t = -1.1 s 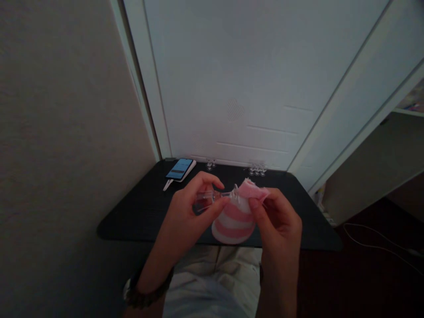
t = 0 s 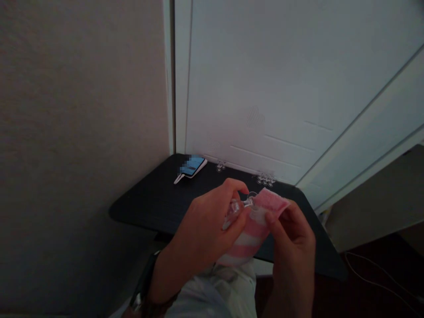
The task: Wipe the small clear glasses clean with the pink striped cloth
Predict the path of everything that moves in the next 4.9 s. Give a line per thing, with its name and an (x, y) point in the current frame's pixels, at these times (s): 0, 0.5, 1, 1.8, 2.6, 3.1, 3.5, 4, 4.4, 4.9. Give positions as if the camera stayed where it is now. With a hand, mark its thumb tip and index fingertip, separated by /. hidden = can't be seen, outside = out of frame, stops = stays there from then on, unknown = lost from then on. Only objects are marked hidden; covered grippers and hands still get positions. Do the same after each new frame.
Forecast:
pink and white striped cloth: (250, 231) (265, 216) (266, 207) (266, 212) (242, 274) (253, 245) (247, 246) (248, 241) (249, 242) (255, 239)
small clear stemmed glass: (238, 208) (245, 223) (264, 232) (264, 238) (263, 231) (258, 219) (253, 212) (242, 205) (229, 194) (230, 196)
left hand: (244, 211)/(247, 196) (259, 223)/(260, 214) (266, 228)/(273, 224) (270, 235)/(269, 231) (264, 229)/(270, 225) (249, 216)/(257, 211) (246, 212)/(253, 207) (257, 213)/(249, 209) (237, 188)/(244, 186) (238, 190)/(245, 183)
right hand: (266, 213)/(269, 205) (261, 217)/(267, 207) (255, 224)/(261, 207) (259, 225)/(266, 210) (257, 223)/(259, 209) (274, 214)/(280, 208) (271, 215)/(276, 207) (272, 211)/(276, 206) (276, 207)/(273, 206) (273, 206)/(267, 202)

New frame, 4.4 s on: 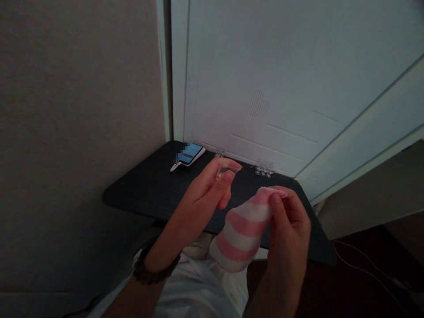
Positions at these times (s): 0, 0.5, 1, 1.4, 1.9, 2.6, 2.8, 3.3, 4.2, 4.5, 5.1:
pink and white striped cloth: (244, 230) (251, 227) (224, 225) (231, 224) (231, 223) (236, 225) (236, 225) (238, 230) (241, 225) (235, 231) (240, 229)
small clear stemmed glass: (225, 179) (226, 182) (233, 179) (235, 181) (238, 184) (242, 190) (241, 190) (242, 196) (235, 187) (238, 187) (238, 188)
left hand: (234, 173)/(242, 172) (235, 176)/(243, 170) (233, 178)/(231, 162) (241, 189)/(236, 169) (246, 194)/(242, 173) (246, 202)/(246, 182) (248, 203)/(246, 181) (247, 208)/(250, 190) (247, 203)/(234, 181) (249, 203)/(235, 180) (245, 200)/(242, 176)
right hand: (274, 195)/(270, 194) (271, 194)/(265, 190) (254, 196)/(251, 190) (256, 195)/(257, 182) (261, 194)/(261, 183) (266, 194)/(265, 192) (268, 193)/(268, 193) (273, 194)/(272, 193) (276, 196)/(276, 198) (272, 197)/(273, 198) (277, 199)/(280, 198)

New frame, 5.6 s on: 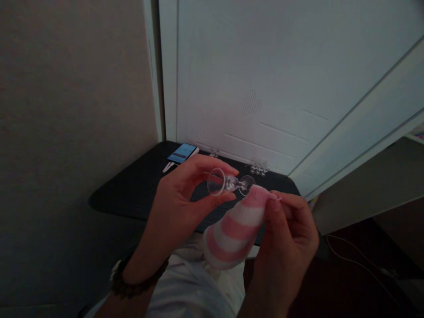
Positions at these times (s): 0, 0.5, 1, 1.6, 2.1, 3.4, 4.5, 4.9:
pink and white striped cloth: (236, 230) (229, 234) (237, 235) (245, 236) (242, 230) (241, 234) (206, 236) (206, 239)
small clear stemmed glass: (230, 184) (232, 179) (243, 196) (249, 201) (240, 194) (245, 193) (241, 190) (242, 192)
left hand: (236, 195)/(233, 174) (233, 191)/(225, 168) (246, 207)/(241, 183) (250, 213)/(245, 189) (240, 205)/(233, 185) (247, 203)/(243, 185) (243, 194)/(235, 181) (243, 203)/(237, 182)
right hand: (271, 200)/(274, 200) (263, 199)/(263, 198) (271, 199)/(273, 198) (293, 201)/(297, 204) (288, 201)/(288, 198) (280, 196)/(281, 195) (282, 197)/(282, 188) (252, 198)/(253, 188)

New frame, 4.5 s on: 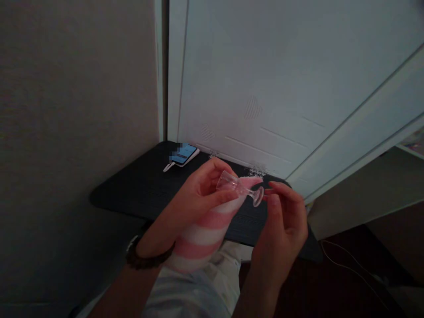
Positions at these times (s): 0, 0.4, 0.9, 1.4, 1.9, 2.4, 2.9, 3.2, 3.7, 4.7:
pink and white striped cloth: (207, 228) (207, 231) (204, 218) (207, 218) (207, 222) (204, 225) (201, 223) (200, 217) (195, 227) (199, 214)
small clear stemmed glass: (239, 188) (240, 190) (252, 188) (252, 189) (250, 188) (251, 189) (244, 188) (240, 186) (241, 187) (238, 190)
left hand: (241, 192)/(234, 180) (241, 200)/(236, 181) (231, 189)/(229, 166) (238, 191)/(239, 168) (231, 180)/(231, 170) (237, 187)/(237, 175) (232, 180)/(226, 169) (228, 178)/(220, 166) (227, 186)/(230, 165) (225, 192)/(223, 166)
right hand: (276, 196)/(276, 188) (249, 196)/(250, 187) (264, 195)/(266, 190) (263, 195)/(263, 191) (259, 196)/(259, 192) (260, 197)/(260, 194) (243, 200)/(253, 186) (241, 202)/(248, 188) (248, 199)/(253, 190) (245, 208)/(253, 195)

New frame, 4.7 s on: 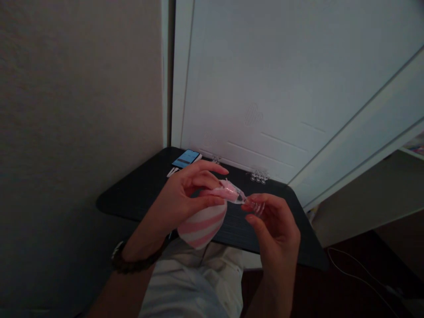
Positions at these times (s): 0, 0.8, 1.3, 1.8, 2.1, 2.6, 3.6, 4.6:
pink and white striped cloth: (204, 221) (212, 201) (219, 192) (216, 190) (216, 189) (209, 193) (187, 184) (183, 189)
small clear stemmed glass: (241, 198) (229, 193) (249, 192) (265, 189) (269, 183) stops
small clear stemmed glass: hidden hidden (214, 161) (214, 161) (214, 161) (214, 161) (214, 163) (190, 154)
left hand: (229, 199)/(226, 173) (231, 179)/(232, 170) (227, 178)/(224, 174) (218, 174)/(216, 172) (218, 174)/(216, 173) (208, 176)/(206, 181) (186, 167)/(182, 171) (180, 170)/(177, 174)
right hand: (248, 214)/(256, 202) (218, 204)/(218, 193) (240, 196)/(238, 194) (260, 191)/(261, 190) (267, 186)/(268, 185) (271, 187)/(273, 186) (214, 166)/(215, 165) (191, 156)/(191, 158)

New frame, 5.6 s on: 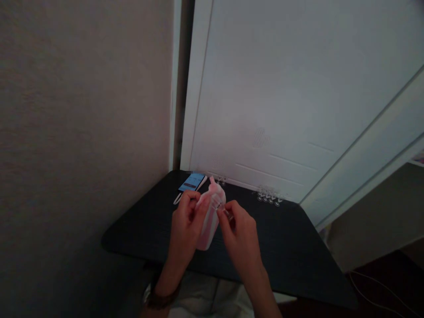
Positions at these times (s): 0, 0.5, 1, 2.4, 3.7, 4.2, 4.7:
pink and white striped cloth: (209, 216) (216, 221) (222, 234) (228, 235) (224, 245) (210, 249) (218, 245)
small clear stemmed glass: (220, 206) (224, 216) (238, 222) (249, 226) (248, 229) (259, 230) (250, 228)
left hand: (208, 201)/(203, 206) (201, 199)/(207, 191) (222, 223)/(218, 201) (216, 213)/(225, 205) (232, 230)/(232, 210) (224, 217)/(225, 209) (224, 225)/(231, 218)
right hand: (220, 213)/(219, 219) (221, 222)/(222, 237) (235, 229)/(237, 225) (253, 238)/(259, 223) (255, 237)/(259, 226) (273, 244)/(278, 235) (259, 241)/(261, 234)

